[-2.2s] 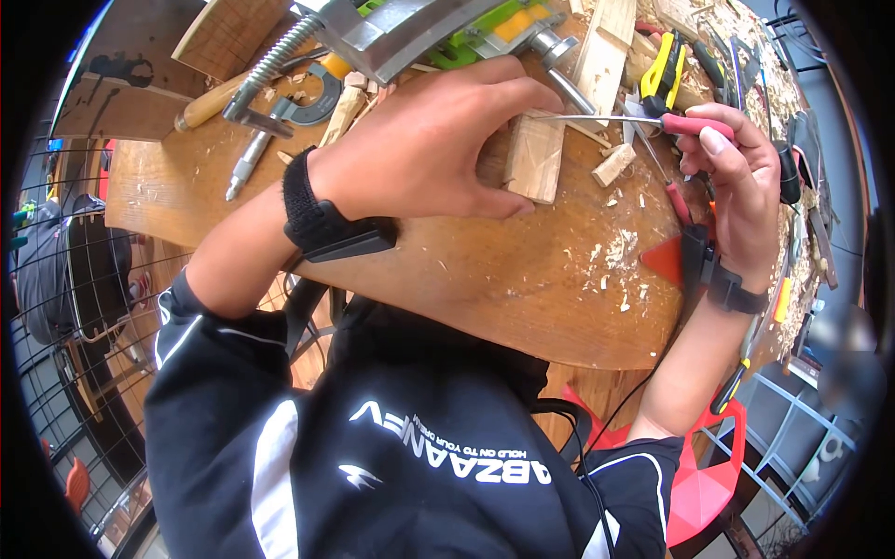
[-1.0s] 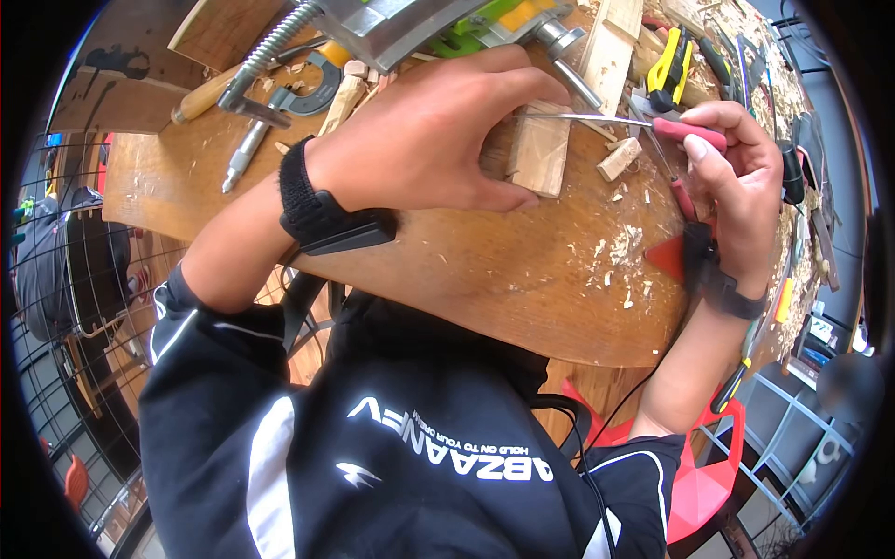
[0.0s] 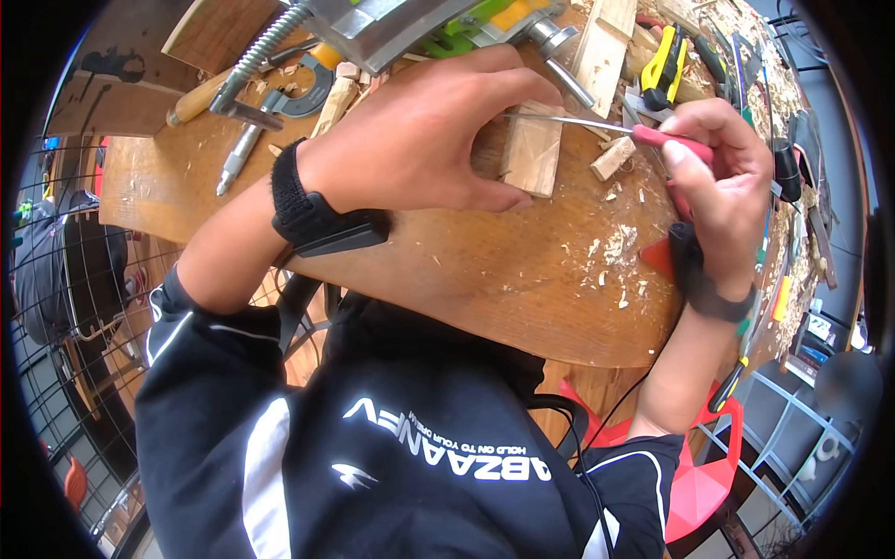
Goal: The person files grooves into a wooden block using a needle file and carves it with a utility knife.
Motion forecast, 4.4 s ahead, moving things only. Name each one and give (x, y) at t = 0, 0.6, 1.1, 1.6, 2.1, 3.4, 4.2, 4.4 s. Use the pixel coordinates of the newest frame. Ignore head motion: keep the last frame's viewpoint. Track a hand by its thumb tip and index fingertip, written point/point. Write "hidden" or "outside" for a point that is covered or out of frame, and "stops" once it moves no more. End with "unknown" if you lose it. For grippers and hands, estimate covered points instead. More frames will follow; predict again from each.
red-handled needle file: (621, 130) (615, 131) (650, 131) (624, 131) (631, 130) (649, 130) (613, 133) (638, 132)
right hand: (680, 146)/(679, 126) (676, 142)/(674, 125) (691, 139)/(690, 124) (679, 141)/(676, 127) (687, 139)/(686, 129) (692, 124)/(688, 127) (672, 141)/(672, 130) (676, 140)/(675, 121)

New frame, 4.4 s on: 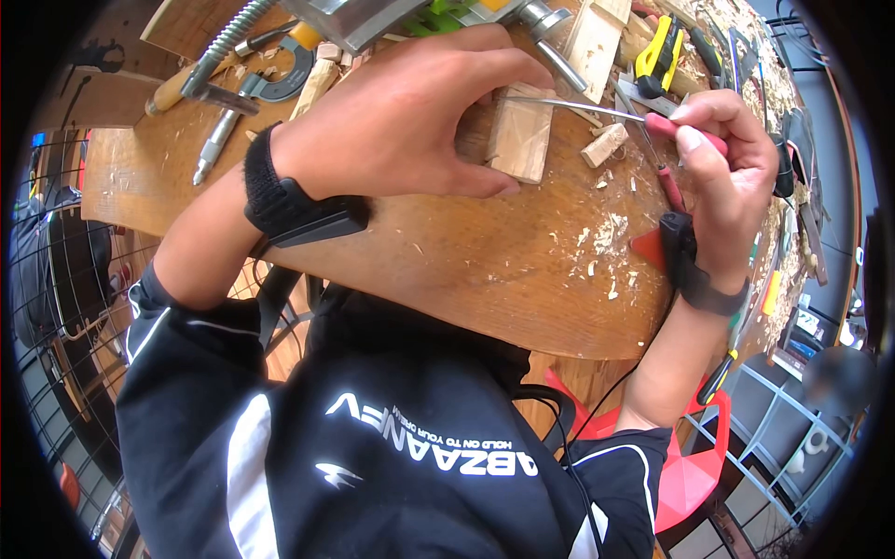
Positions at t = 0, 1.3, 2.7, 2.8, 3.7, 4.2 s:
red-handled needle file: (633, 117) (645, 115) (612, 122) (647, 124) (620, 160) (596, 156)
left hand: (492, 167)/(549, 85) (509, 192)/(553, 77) (494, 167)/(547, 82) (492, 166)/(545, 80) (488, 170)/(531, 87) (498, 189)/(549, 86)
right hand: (674, 127)/(673, 108) (695, 130)/(684, 109) (677, 131)/(653, 118) (691, 134)/(668, 119) (631, 182)/(619, 148) (625, 181)/(610, 154)

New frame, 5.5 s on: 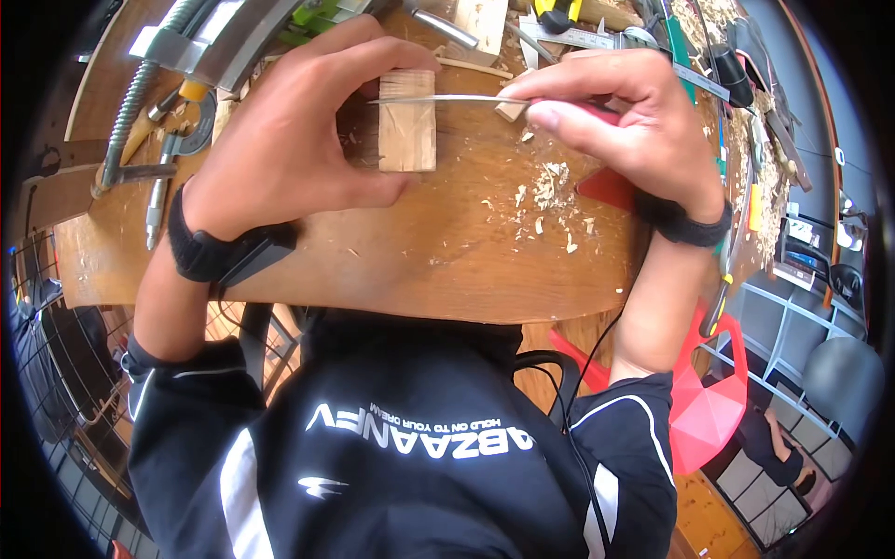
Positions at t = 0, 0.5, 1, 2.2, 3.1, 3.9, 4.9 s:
red-handled needle file: (509, 101) (504, 96) (531, 87) (551, 96) (570, 79) (547, 95) (539, 93)
left hand: (389, 164)/(434, 65) (388, 165)/(438, 66) (393, 173)/(414, 52) (400, 175)/(413, 53) (393, 182)/(414, 63) (392, 183)/(409, 65) (387, 178)/(405, 62)
right hand: (542, 115)/(517, 98) (549, 108)/(518, 89) (565, 103)/(530, 90) (582, 98)/(569, 84) (591, 78)/(586, 69) (580, 91)/(572, 77) (567, 93)/(562, 75)

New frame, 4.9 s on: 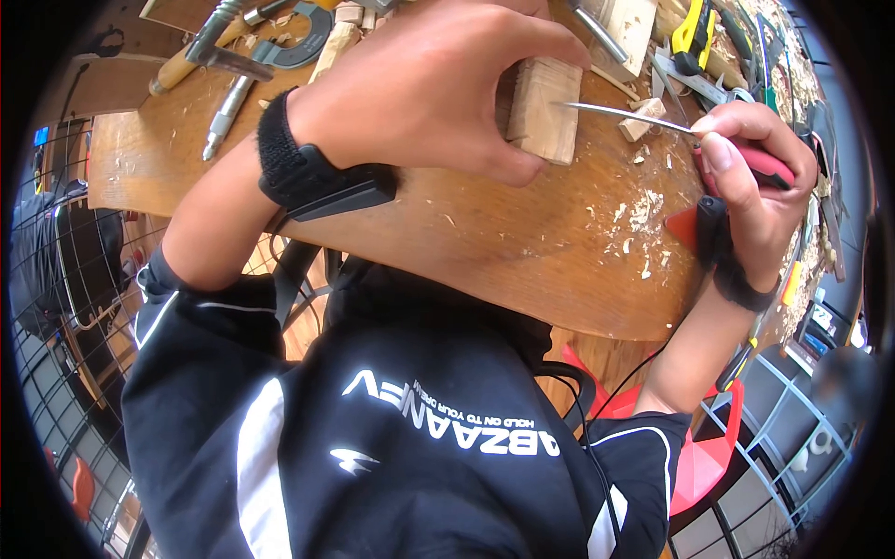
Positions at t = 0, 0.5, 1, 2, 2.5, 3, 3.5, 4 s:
red-handled needle file: (682, 130) (675, 138) (669, 120) (637, 114) (641, 131) (657, 125) (648, 118) (644, 117)
left hand: (529, 157)/(574, 52) (524, 154)/(569, 52) (527, 156)/(576, 48) (530, 157)/(594, 68) (518, 141)/(588, 61) (521, 133)/(592, 50) (522, 137)/(605, 65) (516, 139)/(584, 60)
right hand: (709, 141)/(704, 122) (703, 150)/(696, 130) (701, 139)/(697, 119) (656, 132)/(655, 118) (656, 148)/(654, 135) (667, 139)/(666, 128) (670, 133)/(668, 119) (667, 131)/(662, 110)

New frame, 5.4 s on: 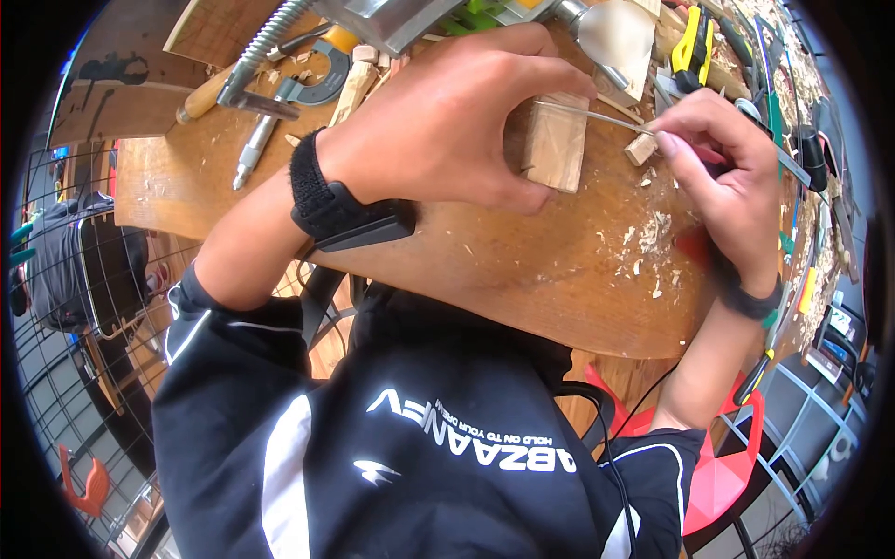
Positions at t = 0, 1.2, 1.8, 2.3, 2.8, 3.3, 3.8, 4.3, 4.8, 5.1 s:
red-handled needle file: (645, 130) (652, 128) (667, 134) (656, 131) (665, 130) (646, 127) (654, 134) (651, 143) (636, 140) (665, 146)
left hand: (532, 173)/(583, 94) (545, 197)/(600, 89) stops
right hand: (674, 137)/(672, 130) (671, 136)/(668, 124) (683, 146)/(678, 135) (682, 144)/(673, 133) (685, 135)/(672, 121) (672, 142)/(658, 126) (688, 149)/(673, 133) (670, 151)/(649, 137) (663, 155)/(640, 137) (679, 155)/(659, 139)

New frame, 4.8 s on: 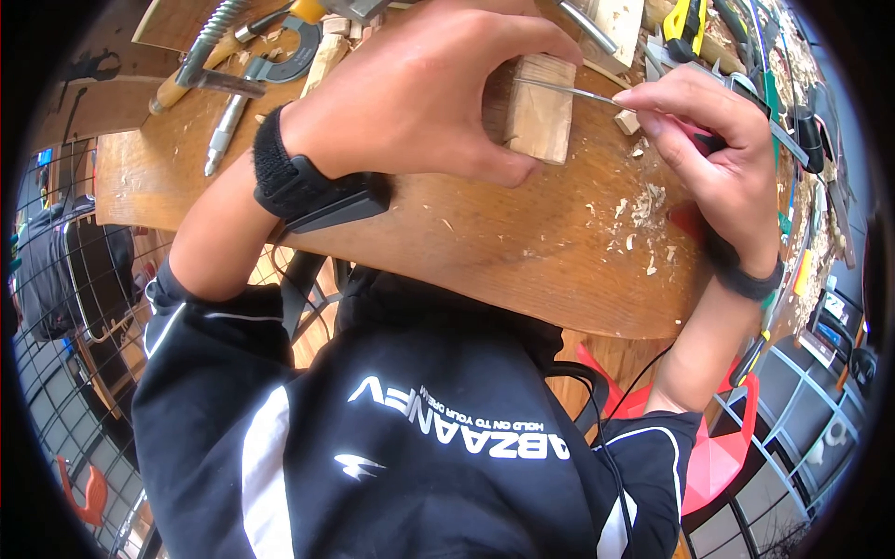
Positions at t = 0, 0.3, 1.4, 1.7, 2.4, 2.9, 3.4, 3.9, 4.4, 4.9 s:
red-handled needle file: (628, 106) (659, 113) (666, 129) (669, 128) (667, 133) (668, 126) (666, 126) (664, 132) (666, 132) (670, 129)
left hand: (528, 166)/(587, 48) (527, 162)/(582, 44) (528, 158)/(585, 40) (521, 151)/(572, 47) (514, 146)/(567, 47) (516, 150)/(563, 50) (515, 150)/(563, 51) (514, 149)/(565, 51) (526, 159)/(574, 54) (527, 164)/(580, 59)
right hand: (656, 123)/(632, 103) (674, 123)/(653, 105) (683, 140)/(663, 124) stops

